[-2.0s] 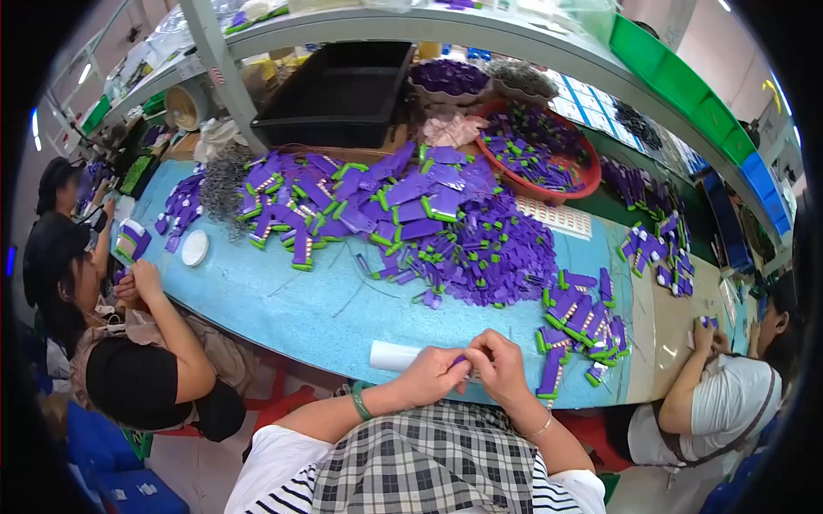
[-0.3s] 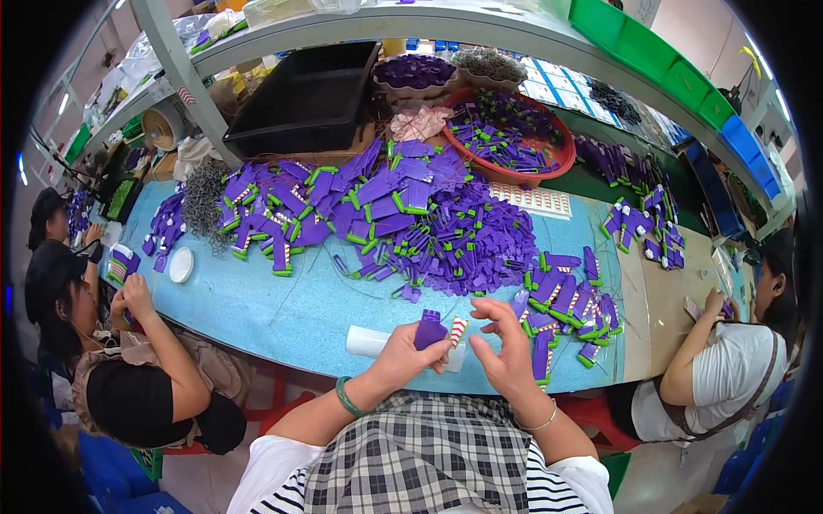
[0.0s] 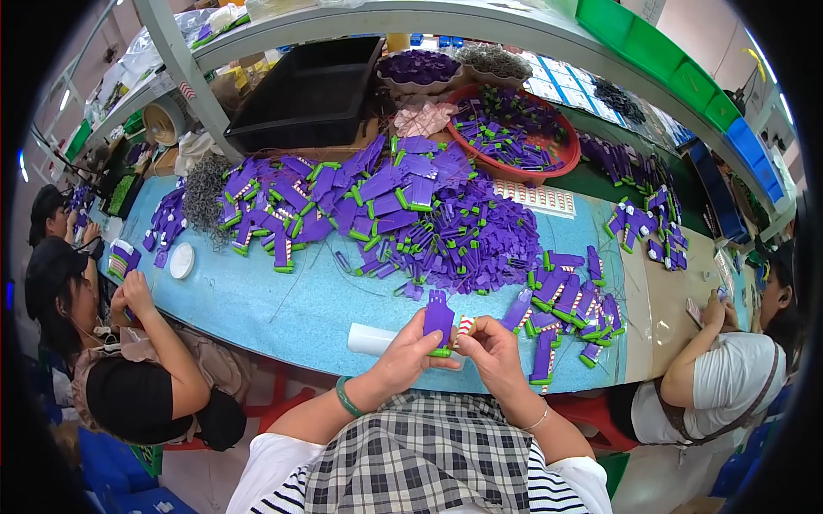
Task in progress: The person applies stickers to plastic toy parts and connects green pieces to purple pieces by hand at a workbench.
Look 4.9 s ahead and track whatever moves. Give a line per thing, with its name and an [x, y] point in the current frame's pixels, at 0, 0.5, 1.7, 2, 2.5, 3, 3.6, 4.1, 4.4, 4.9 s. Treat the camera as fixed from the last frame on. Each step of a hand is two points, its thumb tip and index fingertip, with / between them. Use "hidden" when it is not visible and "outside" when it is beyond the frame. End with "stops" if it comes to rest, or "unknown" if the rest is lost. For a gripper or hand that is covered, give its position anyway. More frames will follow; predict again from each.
purple toy part with green end: [438, 324] [440, 326] [451, 359] [448, 372] [446, 351] [446, 352] [473, 325] [441, 321] [449, 326] [429, 343]
red and white striped sticker: [465, 326] [457, 335] [448, 356] [450, 371] [460, 353] [455, 345] [486, 324] [454, 321] [460, 327] [443, 339]
left hand: [441, 334]/[449, 317] [442, 341]/[453, 318] [453, 342]/[462, 370] [458, 355]/[456, 376] [436, 357]/[437, 361] [430, 357]/[438, 352] [389, 276]/[383, 269] [419, 316]/[417, 300] [426, 326]/[425, 309] [441, 352]/[443, 343]
right hand: [457, 340]/[462, 338] [452, 344]/[460, 344] [439, 366]/[444, 334] [472, 338]/[452, 337] [454, 330]/[454, 340] [457, 361]/[458, 386] [474, 338]/[471, 310] [454, 335]/[449, 307] [459, 339]/[456, 313] [449, 363]/[443, 332]

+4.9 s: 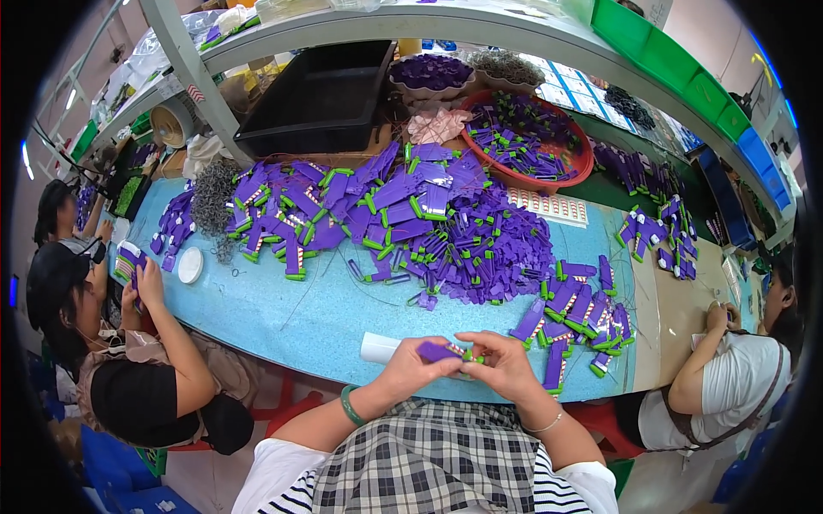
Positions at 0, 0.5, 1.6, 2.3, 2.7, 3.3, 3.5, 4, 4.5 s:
purple toy part with green end: [441, 353] [410, 347] [442, 353] hidden hidden hidden hidden hidden hidden
purple toy part with green end: hidden hidden hidden hidden [363, 223] [390, 297] [397, 297] [394, 307] [411, 314]
sheet of red striped stickers: hidden hidden hidden hidden hidden [563, 214] [563, 214] [555, 205] [551, 203]
left hand: [453, 363]/[456, 354] [413, 355]/[413, 350] [453, 356]/[448, 357] [398, 244]/[399, 233] [371, 228]/[378, 223] [393, 300]/[398, 286] [401, 300]/[407, 286] [400, 312]/[405, 301] [417, 313]/[424, 304]
right hand: [461, 373]/[456, 342] [447, 339]/[457, 336] [452, 343]/[463, 341] [561, 316]/[567, 304] [469, 371]/[473, 364] outside [512, 510]/[513, 508] [565, 240]/[566, 220] [583, 236]/[579, 232]

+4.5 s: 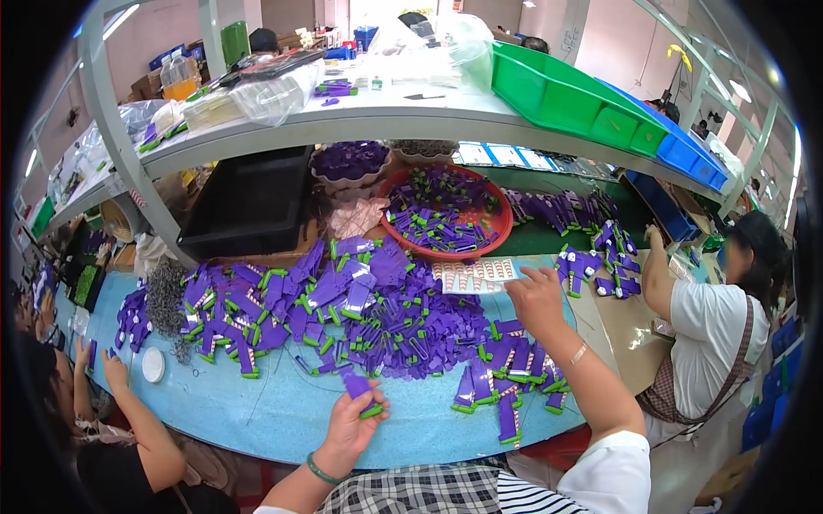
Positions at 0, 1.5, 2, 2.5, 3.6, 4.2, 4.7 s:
purple toy part with green end: [363, 394] [345, 427] [356, 429] [354, 430] [366, 409] [370, 411] [372, 413]
sheet of red striped stickers: [475, 271] [397, 429] [401, 439] [398, 436] [387, 455] stops
red and white striped sticker: hidden hidden hidden [374, 445] [389, 411] stops
left hand: [367, 393]/[372, 384] [366, 422]/[365, 423] [373, 429]/[383, 430] [368, 428]/[377, 427] [371, 418]/[374, 401] [375, 427]/[380, 405] [376, 432]/[381, 404]
right hand: [512, 293]/[508, 290] [484, 417]/[494, 412] [382, 432]/[382, 423] [378, 436]/[378, 432] [389, 421]/[396, 420] stops

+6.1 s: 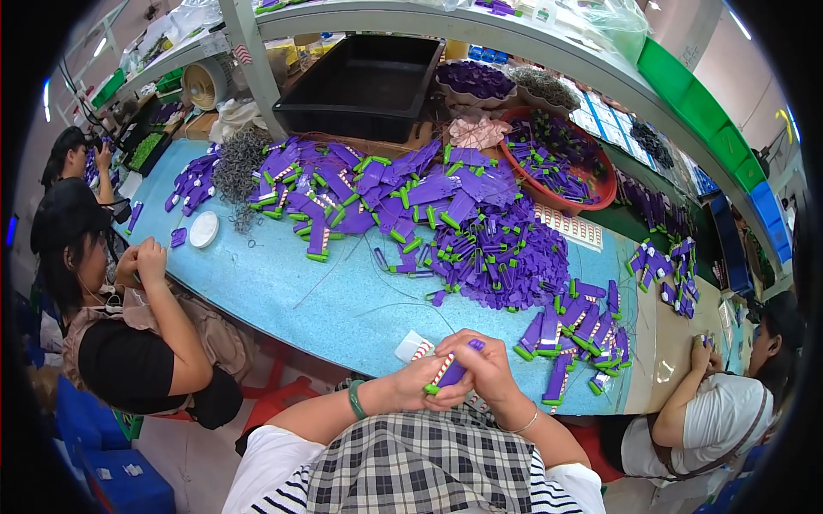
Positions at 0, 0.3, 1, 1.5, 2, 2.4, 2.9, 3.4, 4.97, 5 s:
purple toy part with green end: [454, 366] [439, 345] [453, 371] [494, 336] [484, 337] [479, 302] [482, 332] [477, 338] [365, 278] [353, 273]
red and white striped sticker: [445, 368] [454, 343] [466, 360] [509, 336] [499, 336] [492, 301] [498, 331] [488, 337] hidden hidden
narrow purple insert with green tip: hidden hidden hidden hidden [437, 286] [462, 308] [458, 318] [460, 327] hidden hidden
left hand: [463, 356]/[450, 387] [441, 351]/[440, 339] [441, 376]/[450, 372] [458, 322]/[455, 315] [437, 292]/[442, 277] [460, 312]/[468, 297] [461, 329]/[463, 315] [454, 336]/[463, 323] [384, 275]/[385, 277] [377, 272]/[377, 271]
right hand: [454, 353]/[441, 354] [475, 332]/[460, 320] [454, 365]/[448, 383] [491, 348]/[493, 332] [486, 351]/[484, 332] [477, 320]/[475, 301] [485, 347]/[489, 324] [487, 352]/[489, 328] [497, 329]/[506, 331] [484, 342]/[492, 341]

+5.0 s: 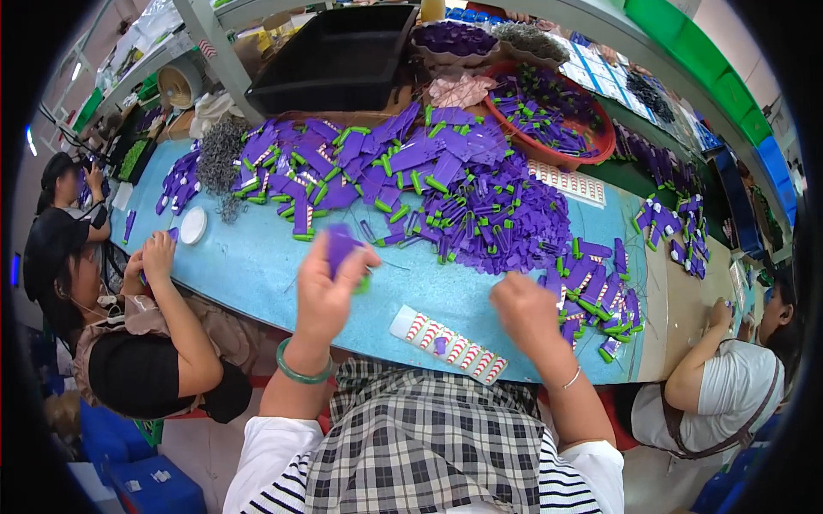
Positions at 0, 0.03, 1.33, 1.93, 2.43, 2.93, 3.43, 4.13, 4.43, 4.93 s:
purple toy part with green end: [343, 256] [329, 252] [469, 324] [340, 199] [333, 201] stops
purple toy part with green end: hidden hidden hidden hidden [323, 237] [406, 317] [415, 306] [434, 302] [436, 303] [439, 310]
red and white striped sticker: hidden hidden hidden hidden hidden hidden [445, 304] [452, 309] [453, 310] [454, 319]
left hand: [362, 251]/[363, 253] [353, 248]/[354, 247] [480, 323]/[476, 325] [352, 214]/[338, 204] [303, 234]/[318, 227] [415, 325]/[414, 318] [437, 318]/[438, 319] [435, 317]/[447, 294] [436, 324]/[450, 295] [450, 332]/[459, 312]
right hand: [495, 298]/[504, 299] [481, 312]/[490, 311] [487, 310]/[493, 311] [463, 368]/[464, 344] [436, 335]/[434, 317] [431, 331]/[432, 327] [452, 316]/[454, 296] [447, 319]/[457, 320] [447, 321]/[458, 320] [454, 321]/[466, 326]

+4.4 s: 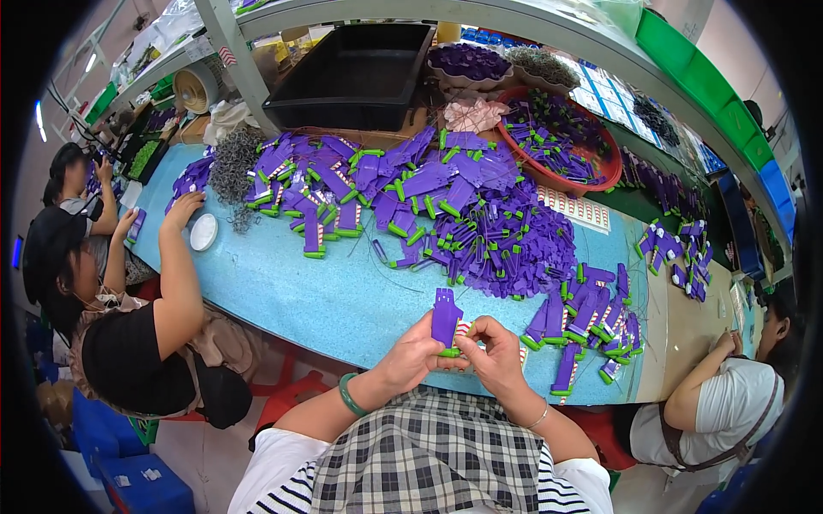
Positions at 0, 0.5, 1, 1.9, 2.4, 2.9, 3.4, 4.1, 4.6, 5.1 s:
purple toy part with green end: [446, 323] [449, 329] [452, 349] [455, 346] [461, 364] [472, 352] [490, 327] [482, 332] [479, 341] [461, 338]
red and white striped sticker: [462, 330] [463, 338] [452, 351] [468, 346] [474, 362] [488, 350] [504, 326] [497, 330] [490, 342] [477, 336]
left hand: [446, 343]/[460, 315] [458, 351]/[468, 332] [452, 330]/[467, 354] [442, 352]/[448, 353] [446, 364]/[456, 367] [461, 354]/[463, 345] [427, 284]/[425, 280] [453, 330]/[455, 318] [447, 335]/[451, 323] [469, 351]/[472, 340]
right hand: [455, 341]/[466, 340] [463, 340]/[474, 346] [447, 357]/[458, 314] [470, 329]/[469, 333] [456, 336]/[455, 350] [485, 347]/[489, 336] [491, 346]/[489, 320] [487, 348]/[493, 319] [487, 354]/[487, 331] [476, 363]/[479, 338]

